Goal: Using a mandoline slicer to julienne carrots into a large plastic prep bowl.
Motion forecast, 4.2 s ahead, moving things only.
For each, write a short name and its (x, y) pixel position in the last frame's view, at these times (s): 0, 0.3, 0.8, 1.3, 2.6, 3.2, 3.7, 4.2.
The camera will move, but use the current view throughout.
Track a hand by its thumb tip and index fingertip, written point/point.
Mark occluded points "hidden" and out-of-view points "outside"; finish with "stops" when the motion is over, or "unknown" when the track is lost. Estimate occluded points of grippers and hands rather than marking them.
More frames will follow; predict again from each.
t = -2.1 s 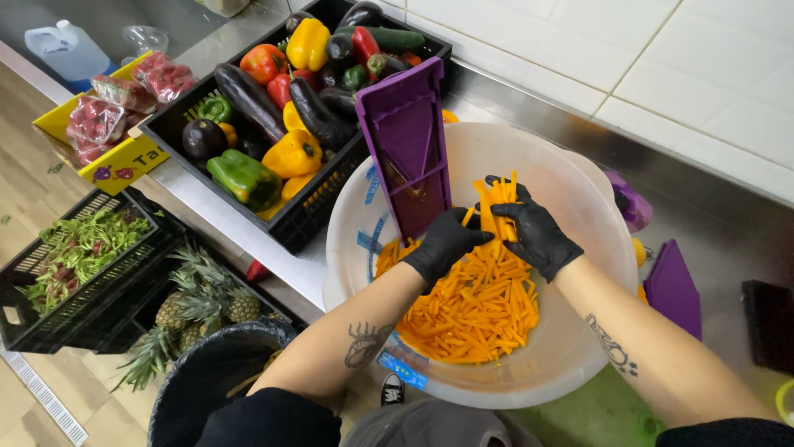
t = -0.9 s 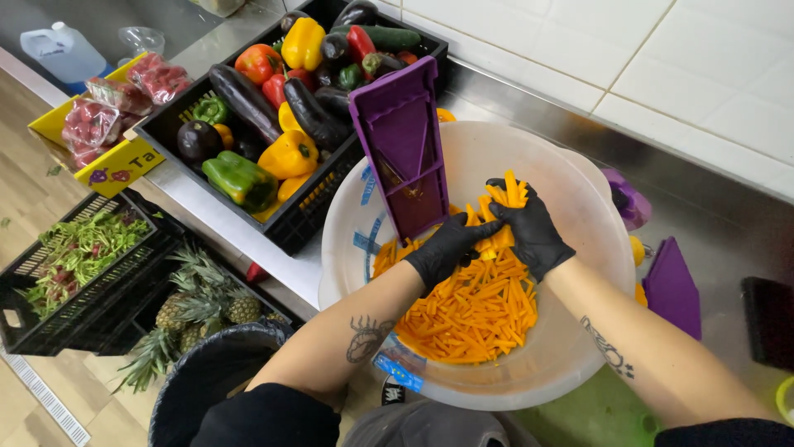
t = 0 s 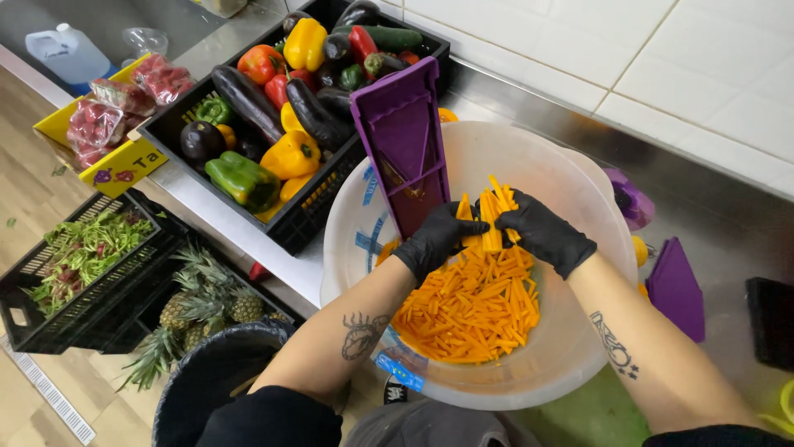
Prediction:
handful of orange julienne sticks: (491, 216) (484, 217) (462, 215) (472, 216) (473, 216) (494, 209) (483, 212) (487, 213)
left hand: (486, 224)/(481, 219) (482, 226)/(482, 221) (469, 215)/(465, 208) (476, 219)/(472, 215) (474, 207)/(461, 201) (490, 233)/(484, 239) (470, 208)/(473, 215) (482, 226)/(472, 223)
right hand: (498, 220)/(485, 204) (489, 225)/(481, 209) (480, 233)/(474, 222) (482, 225)/(477, 223) (488, 220)/(482, 225) (492, 220)/(495, 184) (500, 215)/(498, 195) (488, 223)/(487, 204)

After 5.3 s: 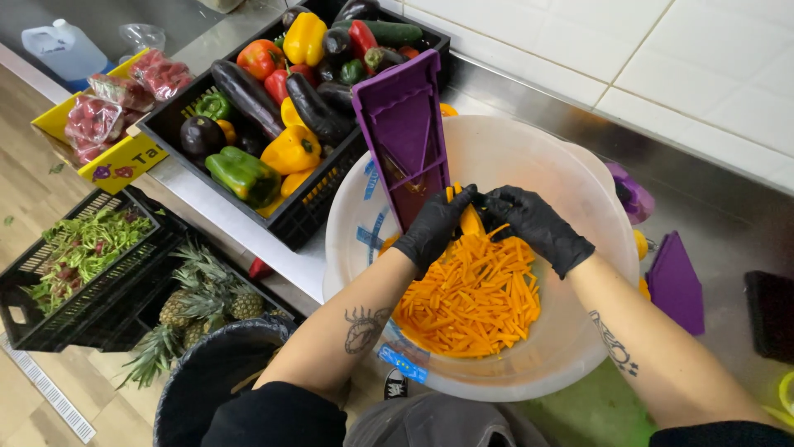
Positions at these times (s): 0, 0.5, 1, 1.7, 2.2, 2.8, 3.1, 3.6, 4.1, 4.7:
handful of orange julienne sticks: (468, 212) (472, 210) (476, 211) (466, 207) (466, 209) (474, 197) (470, 201) (465, 206) (468, 205) (462, 219)
left hand: (471, 189)/(480, 201) (474, 199)/(478, 198) (476, 207)/(472, 207) (478, 208)/(474, 213) (475, 201)/(476, 186) (476, 206)/(477, 197) (481, 209)/(477, 207) (478, 209)/(473, 211) (474, 208)/(473, 210) (450, 174)/(468, 184)
right hand: (490, 205)/(484, 199) (488, 215)/(482, 210) (488, 218)/(481, 214) (493, 212)/(490, 206) (478, 220)/(475, 223) (495, 204)/(493, 204) (489, 219)/(485, 215) (490, 211)/(493, 209) (486, 214)/(485, 216) (466, 232)/(466, 243)

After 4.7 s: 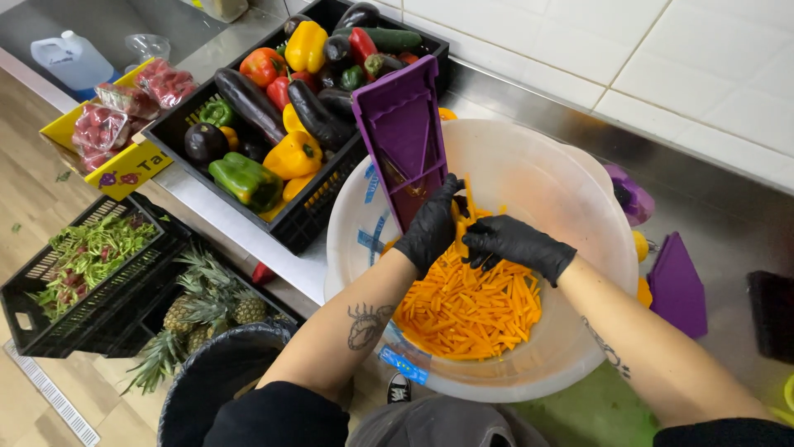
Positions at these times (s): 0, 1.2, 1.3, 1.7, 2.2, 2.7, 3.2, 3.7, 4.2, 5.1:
handful of orange julienne sticks: (464, 221) (475, 206) (475, 204) (476, 204) (478, 210) (477, 205) (474, 207) hidden hidden hidden
left hand: (452, 177)/(470, 187) (479, 217)/(471, 214) (478, 216)/(471, 217) (480, 210)/(479, 212) (481, 223)/(469, 215) (472, 199)/(479, 215) (474, 203)/(471, 202) (461, 198)/(464, 191) (470, 214)/(456, 201) (465, 218)/(454, 207)
right hand: (468, 234)/(468, 245) (482, 225)/(490, 227) (483, 224)/(492, 227) (487, 224)/(488, 228) (490, 228)/(489, 233) (490, 211)/(491, 208) (488, 222)/(497, 219) (469, 296)/(458, 282) (472, 228)/(470, 214) (465, 214)/(460, 211)

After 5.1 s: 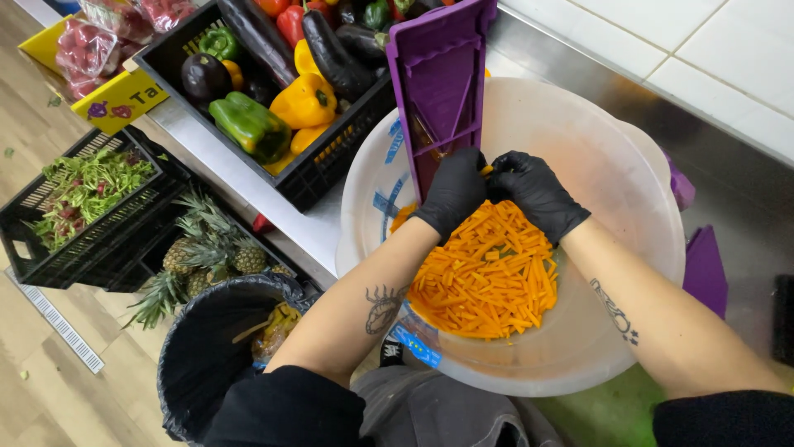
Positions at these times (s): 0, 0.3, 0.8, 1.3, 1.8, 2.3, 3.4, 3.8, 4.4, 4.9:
left hand: (492, 181)/(481, 168) (494, 184)/(485, 171) (473, 177)/(476, 166) (473, 154)/(471, 139) (509, 165)/(503, 175) (502, 169)/(501, 166) (518, 182)/(509, 185) (507, 168)/(514, 179) (496, 183)/(500, 172) (493, 186)/(503, 184)
right hand: (493, 177)/(487, 173) (490, 172)/(487, 171) (492, 205)/(493, 195) (443, 239)/(431, 222) (506, 182)/(499, 182) (516, 166)/(510, 168) (526, 167)/(522, 172) (534, 164)/(529, 170) (532, 169)/(521, 179) (534, 186)/(516, 183)

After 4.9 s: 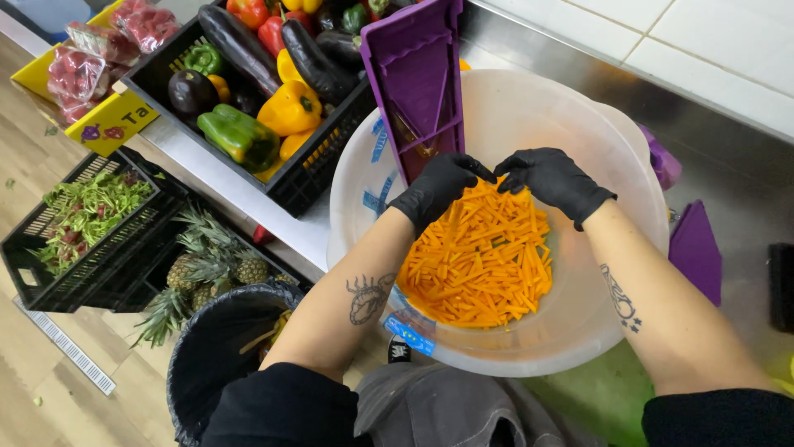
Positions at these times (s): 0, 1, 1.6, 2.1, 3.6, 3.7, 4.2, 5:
purple mandoline slicer: (417, 89) (417, 89) (417, 89) (417, 89) (417, 89) (417, 89) (419, 91) (493, 296)
peeled orange vegetable chunk: hidden (668, 260) (668, 260) (668, 260) (668, 260) (668, 260) (665, 254) (781, 263)
left hand: (477, 179)/(487, 176) (432, 215)/(432, 214) (456, 211)/(450, 215) (466, 192)/(461, 188) (425, 113)/(412, 108) (379, 79)/(353, 66) (380, 21)/outside (479, 373)/(511, 331)
right hand: (516, 175)/(499, 174) (481, 249)/(470, 244) (485, 211)/(489, 208) (491, 201)/(496, 196) (710, 223)/(721, 222) (662, 243)/(689, 231) (623, 258)/(630, 251) outside

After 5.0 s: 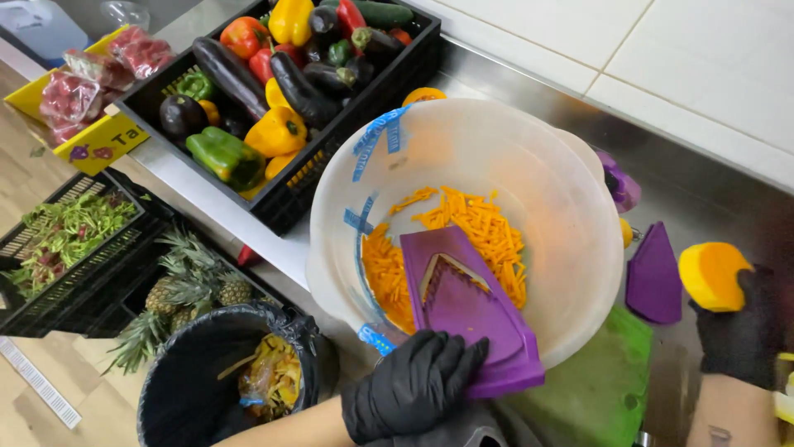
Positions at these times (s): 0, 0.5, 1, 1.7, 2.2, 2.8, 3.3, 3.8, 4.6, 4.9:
peeled orange vegetable chunk: (715, 276) (413, 297) (418, 261) (421, 262) (420, 282) (414, 262) (410, 261) (416, 260) (423, 259) (419, 235)
left hand: (453, 376)/(480, 335) (463, 376)/(485, 342) (462, 388)/(485, 349) (458, 391)/(480, 349) (455, 378)/(475, 343) (456, 379)/(475, 342) (458, 376)/(483, 351) (472, 395)/(482, 349) (468, 387)/(480, 338) (463, 399)/(481, 345)
right hand: (733, 276)/(740, 257) (447, 282)/(435, 258) (419, 234)/(415, 227) (419, 242)/(419, 234) (437, 289)/(429, 273) (423, 265)/(419, 255) (444, 287)/(436, 271) (424, 220)/(428, 219) (421, 252)/(423, 249) (414, 216)/(421, 216)

